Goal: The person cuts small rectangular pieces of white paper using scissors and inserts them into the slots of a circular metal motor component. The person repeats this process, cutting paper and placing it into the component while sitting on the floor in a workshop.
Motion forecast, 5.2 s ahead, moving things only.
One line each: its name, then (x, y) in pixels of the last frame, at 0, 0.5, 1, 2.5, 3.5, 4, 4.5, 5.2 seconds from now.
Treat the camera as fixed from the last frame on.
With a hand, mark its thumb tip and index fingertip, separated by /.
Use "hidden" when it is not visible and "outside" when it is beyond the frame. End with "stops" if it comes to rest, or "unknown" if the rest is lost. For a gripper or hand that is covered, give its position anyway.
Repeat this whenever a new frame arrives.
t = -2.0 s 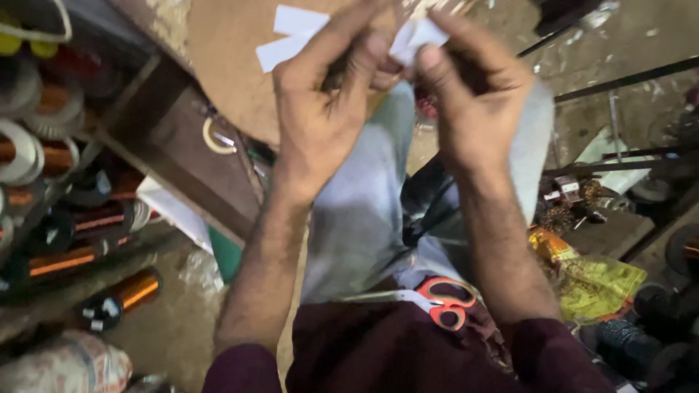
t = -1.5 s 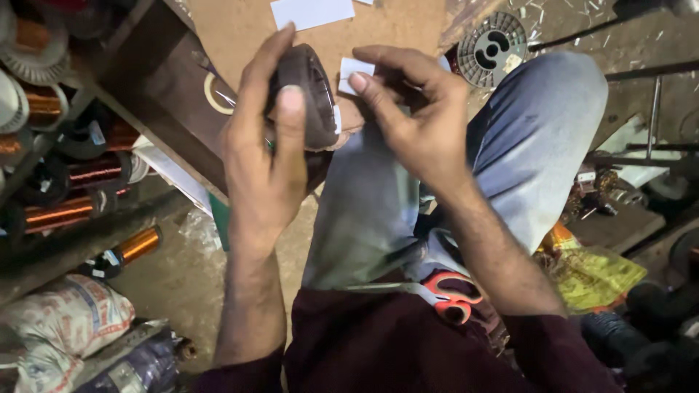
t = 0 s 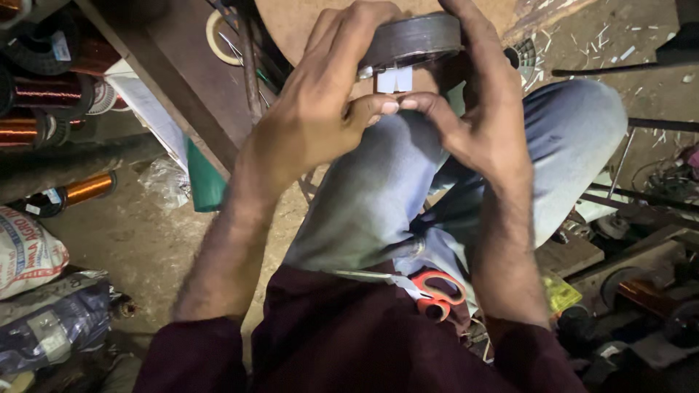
dark ring-shaped metal motor stator: (408, 46) (406, 49) (411, 51) (407, 52) (384, 47) (369, 52) (369, 64) (370, 81)
left hand: (396, 107)/(388, 11) (378, 85)/(381, 27) (375, 82)/(379, 31) (378, 85)/(371, 19) (390, 85)/(379, 42) (409, 47)/(367, 11) outside outside
right hand: (410, 97)/(453, 2) (401, 83)/(453, 6) (402, 81)/(458, 9) (414, 81)/(439, 12) outside outside outside (443, 306)/(437, 283)

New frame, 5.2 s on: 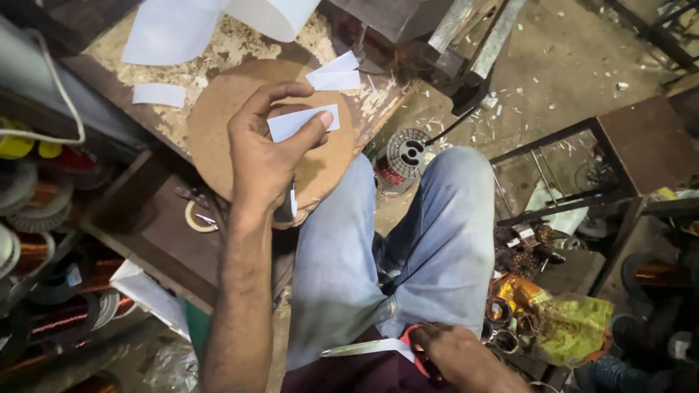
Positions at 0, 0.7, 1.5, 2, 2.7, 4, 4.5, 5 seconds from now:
orange-handled scissors: (402, 347) (353, 171) (343, 181) (365, 177) (364, 178) (343, 193) (344, 196) (350, 197)
small white paper strip: (303, 122) (289, 129) (285, 130) (290, 122) (296, 128) (296, 129) (300, 131) (306, 136)
small white paper strip: (303, 121) (293, 121) (291, 124) (274, 127) (268, 134) (290, 127) (286, 130) (289, 135)
left hand: (326, 117)/(312, 93) (315, 121)/(309, 102) (313, 121)/(306, 106) (308, 117)/(293, 92) (309, 123)/(301, 114) (321, 122)/(314, 106) (322, 123)/(315, 108) (327, 129)/(318, 112)
right hand: (432, 359)/(416, 338) (347, 223)/(335, 203) (326, 228)/(342, 215) (342, 199)/(351, 197) (342, 201)/(352, 206) (328, 233)/(340, 221) (327, 234)/(344, 224) (334, 229)/(347, 225)

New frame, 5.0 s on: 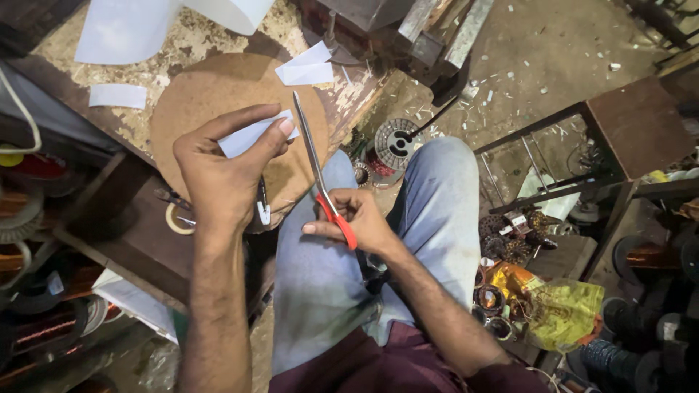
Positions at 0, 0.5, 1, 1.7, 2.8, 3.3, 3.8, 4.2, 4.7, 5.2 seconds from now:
orange-handled scissors: (324, 193) (340, 188) (344, 180) (316, 192) (347, 178) hidden hidden hidden hidden hidden
small white paper strip: (257, 135) (257, 134) (282, 123) (257, 132) (267, 117) (267, 128) (255, 122) (301, 119) (282, 131) (255, 145)
small white paper strip: (257, 133) (258, 132) (280, 126) (255, 128) (268, 115) (269, 138) (250, 137) (238, 137) (237, 135) (225, 147)
left hand: (284, 126)/(273, 108) (283, 133)/(271, 115) (292, 145)/(285, 116) (281, 123)/(274, 107) (290, 112)/(279, 93) (281, 131)/(267, 101) (279, 144)/(274, 120) (274, 164)/(276, 143) (249, 172)/(260, 162) (237, 183)/(240, 167)
right hand: (309, 228)/(323, 223) (312, 223)/(331, 219) (315, 220)/(333, 215) (312, 240)/(314, 211) (327, 214)/(338, 197) (439, 328)/(429, 310) (296, 129)/(289, 114) (319, 101)/(313, 84) (335, 105)/(328, 75) (316, 144)/(314, 134)

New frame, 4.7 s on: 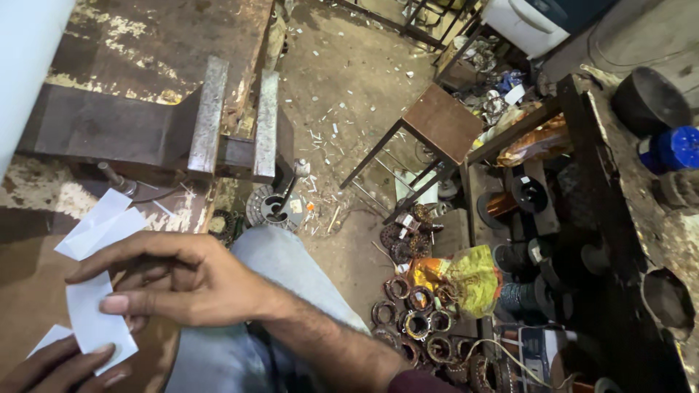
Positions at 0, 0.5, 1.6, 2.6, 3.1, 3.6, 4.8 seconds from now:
small white paper strip: (98, 322) (72, 355) (69, 361) (45, 373) (106, 313) (99, 341) outside
small white paper strip: (51, 342) (44, 360) hidden hidden hidden (33, 385) (33, 385)
left hand: (94, 370)/(104, 348) (88, 387)/(82, 366) (84, 381)/(64, 361) outside/(50, 381) (73, 351)/(67, 340) outside outside
right hand: (120, 303)/(93, 276) (120, 354)/(113, 344) (88, 363)/(81, 348) (102, 366)/(82, 339) (125, 320)/(107, 304) (113, 338)/(94, 323) (89, 392)/(73, 376)

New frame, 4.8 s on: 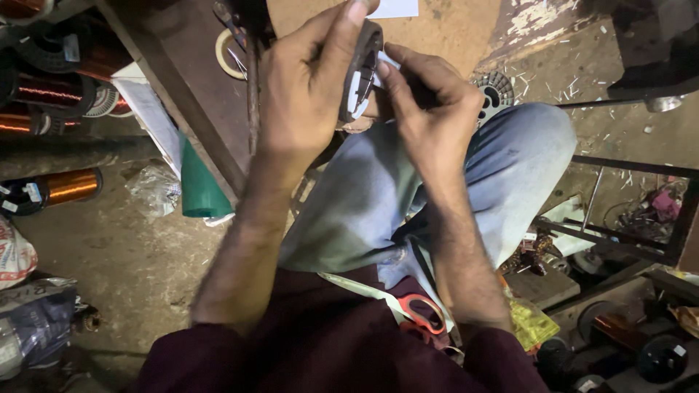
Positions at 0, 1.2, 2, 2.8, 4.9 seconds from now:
dark ring-shaped metal motor stator: (360, 71) (384, 70) (398, 62) (401, 71) (422, 91)
small white paper strip: (380, 68) (377, 89) (388, 84) (388, 91) hidden
left hand: (353, 9)/(365, 1) (394, 110)/(368, 32) (366, 92)/(366, 24) (364, 104)/(367, 35) unknown
right hand: (384, 69)/(393, 46) (388, 98)/(418, 49) (393, 90)/(425, 39) (397, 96)/(436, 42) (407, 127)/(436, 51)

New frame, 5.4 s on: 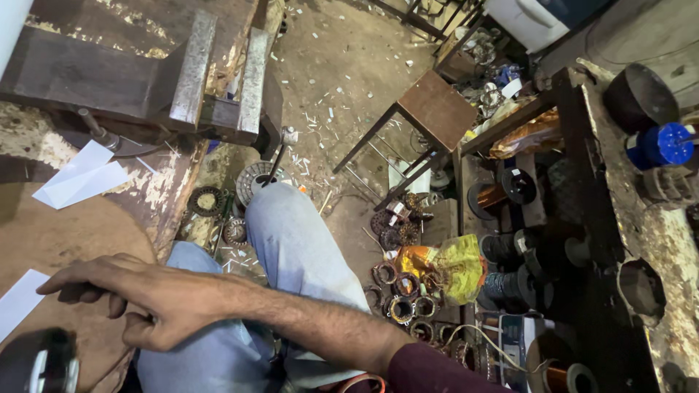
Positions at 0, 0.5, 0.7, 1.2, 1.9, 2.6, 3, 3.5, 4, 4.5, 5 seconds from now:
dark ring-shaped metal motor stator: (32, 362) outside outside outside outside stops
orange-handled scissors: (347, 386) (347, 386) (347, 386) (347, 386) (347, 386) (345, 381) (329, 365) (194, 303) (189, 297) (191, 286) (196, 281)
small white paper strip: (19, 303) outside (17, 308) outside (62, 242) outside outside (20, 310) (21, 308) (8, 312) (13, 297)
right hand: (132, 332)/(48, 281) (113, 332)/(48, 289) (94, 342)/(31, 315) (48, 299)/(30, 275) (75, 270)/(74, 229) (382, 369)/(346, 358) (357, 367)/(327, 373) (183, 392)/(174, 348) (175, 382)/(176, 346) (174, 365)/(184, 338) (176, 355)/(184, 333)

